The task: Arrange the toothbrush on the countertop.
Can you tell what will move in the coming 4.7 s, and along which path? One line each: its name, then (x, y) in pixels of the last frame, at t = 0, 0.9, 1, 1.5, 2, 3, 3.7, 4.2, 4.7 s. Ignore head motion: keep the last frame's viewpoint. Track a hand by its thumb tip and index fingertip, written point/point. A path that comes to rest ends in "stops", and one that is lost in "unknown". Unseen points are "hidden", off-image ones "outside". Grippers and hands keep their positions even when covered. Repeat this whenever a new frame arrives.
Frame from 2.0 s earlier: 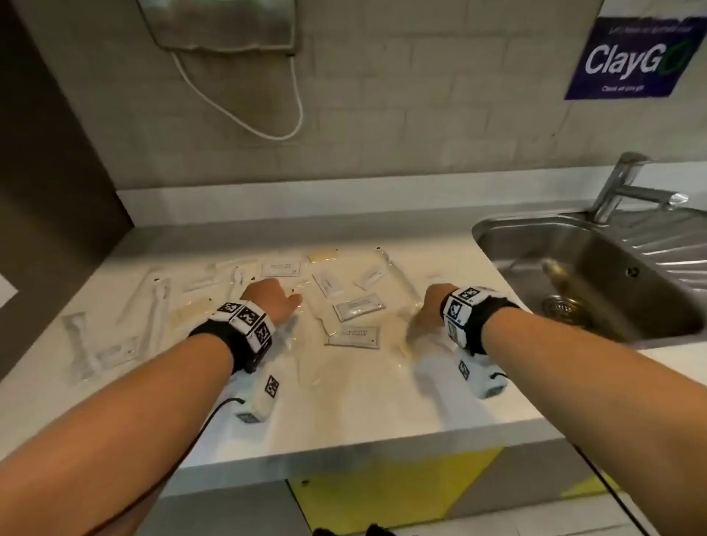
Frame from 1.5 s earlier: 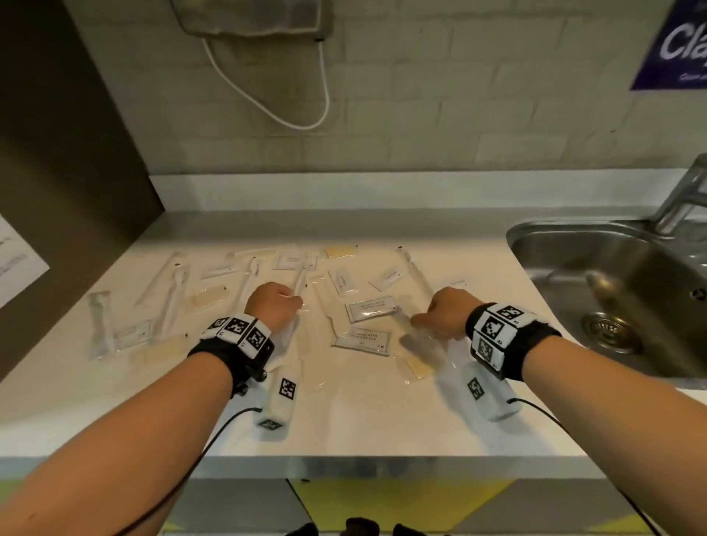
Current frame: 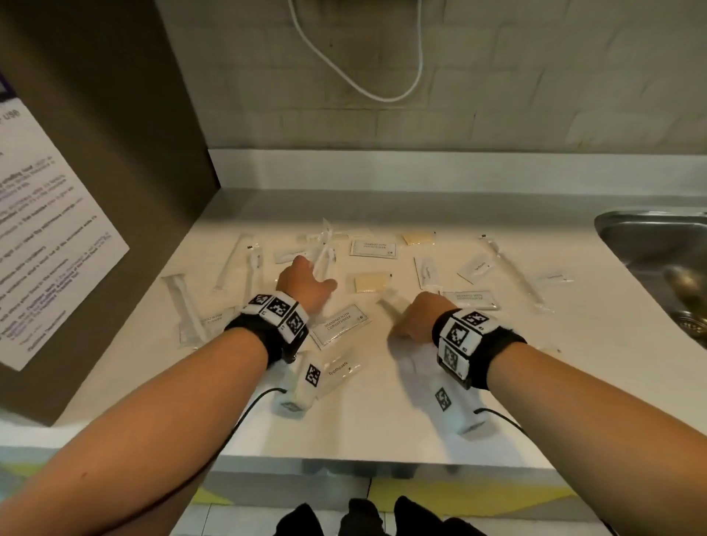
wrapped white toothbrush: (321, 254) (509, 230) (522, 239) (452, 220) (246, 210) (177, 238) (170, 279) (195, 280) (295, 266)
wrapped white toothbrush: (515, 272) (482, 238) (478, 234) (460, 215) hidden hidden hidden hidden hidden
wrapped white toothbrush: (253, 274) (253, 274) (253, 274) (253, 274) (253, 274) (184, 226) hidden hidden hidden
wrapped white toothbrush: (186, 307) (186, 307) (186, 307) (186, 307) hidden hidden (155, 309) (152, 299) (238, 279)
wrapped cream comb: (395, 304) (593, 234) (603, 238) (545, 225) (343, 209) (283, 214) (234, 237) (235, 234) (333, 248)
white shampoo and conditioner sachet: (215, 324) (215, 324) (215, 324) (215, 324) (215, 324) (215, 324) (215, 324) (215, 324) (325, 328)
left hand: (332, 280)/(311, 267) (533, 255)/(498, 249) (548, 265)/(527, 226) (459, 234)/(450, 246) (264, 224)/(259, 239) (190, 254)/(186, 254) (188, 304)/(166, 302) (215, 308)/(195, 305) (307, 303)/(292, 296)
right hand: (402, 317)/(417, 321) (574, 245)/(576, 244) (586, 247)/(588, 246) (526, 234)/(528, 234) (344, 226)/(352, 213) (292, 237)/(300, 230) (231, 262)/(248, 261) (242, 259)/(255, 257) (328, 280)/(344, 279)

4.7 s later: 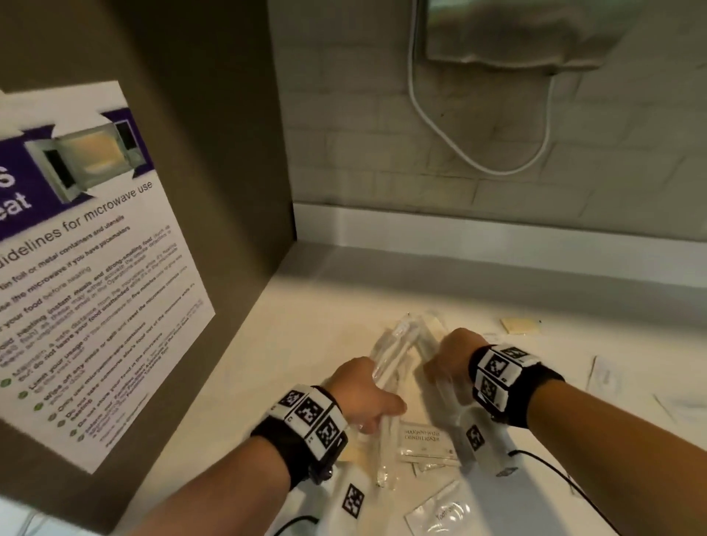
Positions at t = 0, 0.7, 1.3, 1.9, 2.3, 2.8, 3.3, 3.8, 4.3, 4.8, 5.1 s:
wrapped white toothbrush: (389, 354) (334, 301) (299, 307) (298, 313) (292, 309) (276, 317) (277, 314) (279, 316) (288, 302) stops
wrapped white toothbrush: hidden hidden hidden (311, 330) (311, 330) (292, 319) (305, 310) (296, 308) (304, 303) stops
wrapped white toothbrush: hidden hidden hidden hidden (321, 326) hidden hidden hidden (316, 344) (322, 337) (320, 327)
wrapped white toothbrush: hidden hidden hidden hidden hidden hidden hidden hidden (343, 313) (343, 313) (335, 349)
wrapped white toothbrush: (389, 431) (343, 355) (371, 310) stops
wrapped cream comb: (434, 337) (388, 305) (394, 323) (431, 326) (430, 324) stops
wrapped cream comb: hidden hidden (381, 321) (400, 321) stops
left hand: (404, 405)/(382, 390) (359, 337)/(334, 329) (316, 327)/(283, 321) (298, 326)/(294, 309) (289, 322)/(284, 305) (270, 330)/(268, 320) (273, 334)/(275, 318) (273, 330)/(277, 315) (319, 355)/(312, 343) (322, 356)/(313, 346) (306, 336)/(305, 333)
right hand: (422, 371)/(441, 373) (366, 324)/(389, 330) (402, 333)/(411, 334) (437, 330)/(444, 328) (362, 321)/(368, 300) (286, 362)/(294, 331) (285, 369)/(299, 332) (281, 363)/(291, 328) (334, 372)/(334, 350) (325, 376)/(332, 338) (328, 366)/(340, 333)

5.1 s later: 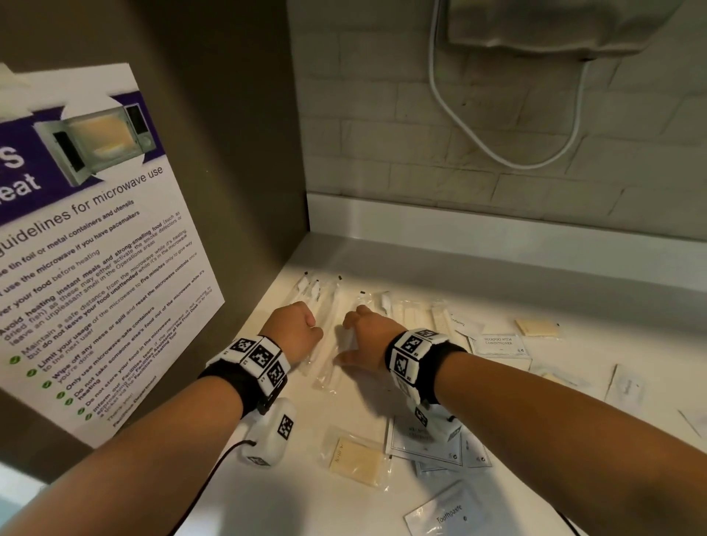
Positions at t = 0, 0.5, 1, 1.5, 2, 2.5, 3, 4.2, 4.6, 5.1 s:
wrapped white toothbrush: (342, 343) (342, 331) (347, 320) (352, 317) stops
wrapped white toothbrush: (386, 304) (386, 304) (386, 304) (375, 315) (369, 330) (374, 332) (376, 313) (385, 308) stops
wrapped cream comb: (442, 320) (442, 320) (442, 320) (442, 320) (442, 320) (442, 320) (442, 320) (442, 320) (442, 320) (476, 324)
wrapped cream comb: (374, 313) (374, 313) (374, 313) (374, 313) (374, 313) (374, 313) (374, 313) (374, 313) (399, 315) (424, 318)
left hand: (314, 328)/(313, 325) (319, 325)/(325, 311) (332, 337)/(332, 316) (349, 349)/(352, 328) (345, 344)/(347, 324) (346, 355)/(347, 329) (327, 331)/(329, 314) (299, 336)/(302, 316) (324, 324)/(328, 311) (433, 377)/(418, 372)
right hand: (334, 359)/(347, 327) (324, 360)/(344, 325) (331, 362)/(349, 324) (367, 361)/(372, 346) (355, 353)/(362, 318) (365, 372)/(371, 326) (352, 359)/(357, 319) (306, 376)/(313, 332) (358, 346)/(359, 314) (471, 379)/(468, 361)

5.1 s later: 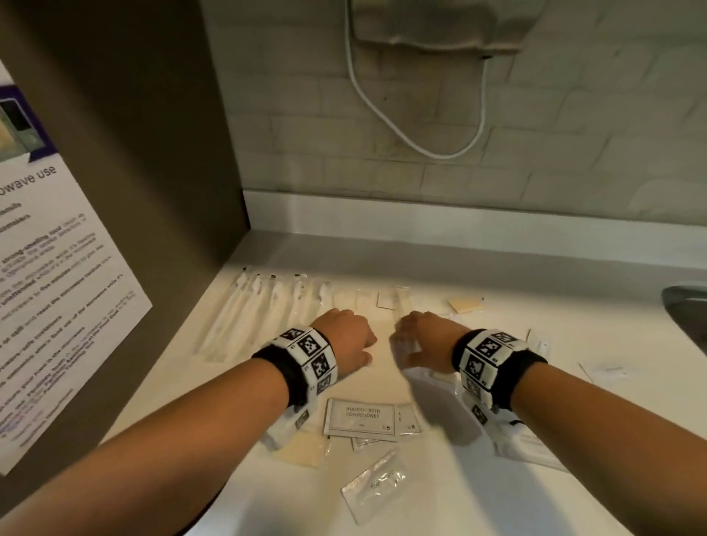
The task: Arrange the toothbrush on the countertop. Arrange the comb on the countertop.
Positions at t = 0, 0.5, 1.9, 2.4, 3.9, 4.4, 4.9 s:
wrapped cream comb: (404, 304) (434, 311) (444, 356) (444, 356) (444, 356) (444, 356) (446, 346)
wrapped cream comb: (365, 309) (381, 335) (368, 328) (373, 328) (435, 316) stops
left hand: (370, 358)/(357, 355) (396, 348)/(400, 331) (353, 341)/(355, 314) (355, 324)/(362, 317) (421, 363)/(427, 340) (423, 348)/(423, 334) (419, 360)/(426, 342)
right hand: (403, 355)/(402, 340) (426, 343)/(426, 326) (382, 363)/(367, 345) (367, 354)/(364, 329) (419, 309)/(423, 298) (480, 318)/(481, 304) (441, 365)/(434, 335)

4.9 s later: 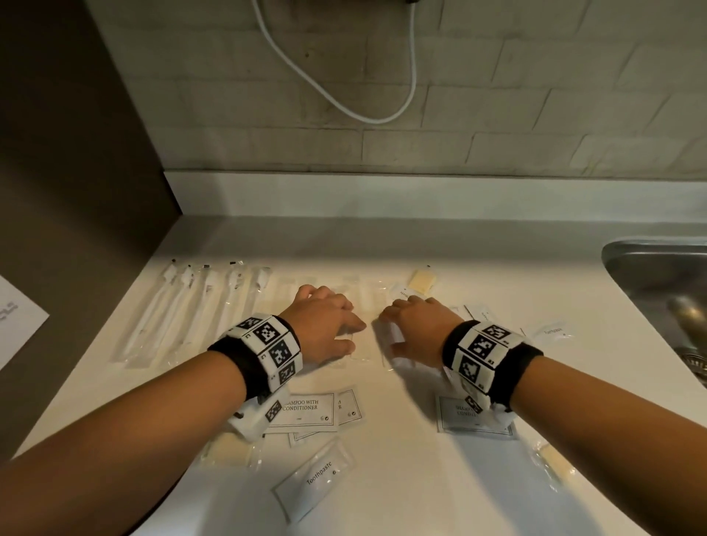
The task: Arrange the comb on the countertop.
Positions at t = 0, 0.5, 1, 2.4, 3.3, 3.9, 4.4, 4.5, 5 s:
wrapped cream comb: (387, 326) (380, 312) (375, 299) (375, 315) (370, 298) stops
wrapped cream comb: (359, 309) (357, 321) (341, 322) (341, 322) (341, 322) (293, 318) (297, 317) (298, 319) (332, 306)
left hand: (360, 344)/(369, 323) (356, 338)/(357, 312) (340, 340)/(333, 317) (363, 347)/(360, 319) (324, 309)/(324, 288) (277, 347)/(285, 324) (283, 339)/(285, 323) (299, 329)/(303, 313) (337, 352)/(342, 330)
right hand: (384, 346)/(378, 315) (366, 349)/(363, 314) (354, 352)/(354, 319) (366, 351)/(372, 320) (355, 344)/(352, 312) (310, 361)/(301, 340) (312, 353)/(299, 326) (329, 340)/(321, 315) (351, 356)/(354, 341)

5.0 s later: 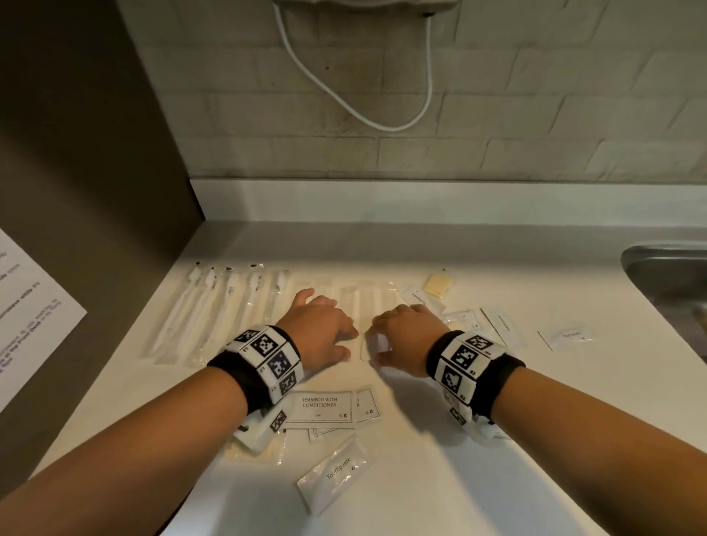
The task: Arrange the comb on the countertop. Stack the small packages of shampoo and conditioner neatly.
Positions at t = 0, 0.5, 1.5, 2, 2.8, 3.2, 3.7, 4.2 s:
wrapped cream comb: (389, 298) (389, 298) (395, 315) (398, 332) stops
wrapped cream comb: (349, 307) (344, 304) (366, 303) (352, 327) stops
white shampoo and conditioner sachet: (320, 408) (320, 408) (320, 408) (320, 408) (313, 327) (380, 332) (436, 260) (432, 281)
white shampoo and conditioner sachet: (366, 406) (366, 406) (366, 406) (366, 406) (345, 406) (377, 367) (432, 281) (436, 289)
white shampoo and conditioner sachet: (464, 322) (464, 322) (464, 322) (464, 322) (464, 322) (464, 322) (464, 322) (450, 321)
left hand: (355, 352)/(359, 331) (354, 350)/(353, 326) (382, 354)/(377, 332) (343, 370)/(343, 354) (309, 345)/(314, 345) (372, 365)/(383, 345) (432, 283)/(438, 260) (432, 286)/(433, 273)
right hand: (368, 356)/(371, 341) (368, 353)/(368, 330) (395, 345)/(391, 327) (366, 390)/(363, 372) (371, 417)/(365, 399) (388, 377)/(410, 373) (479, 321)/(472, 302) (476, 338)/(475, 322)

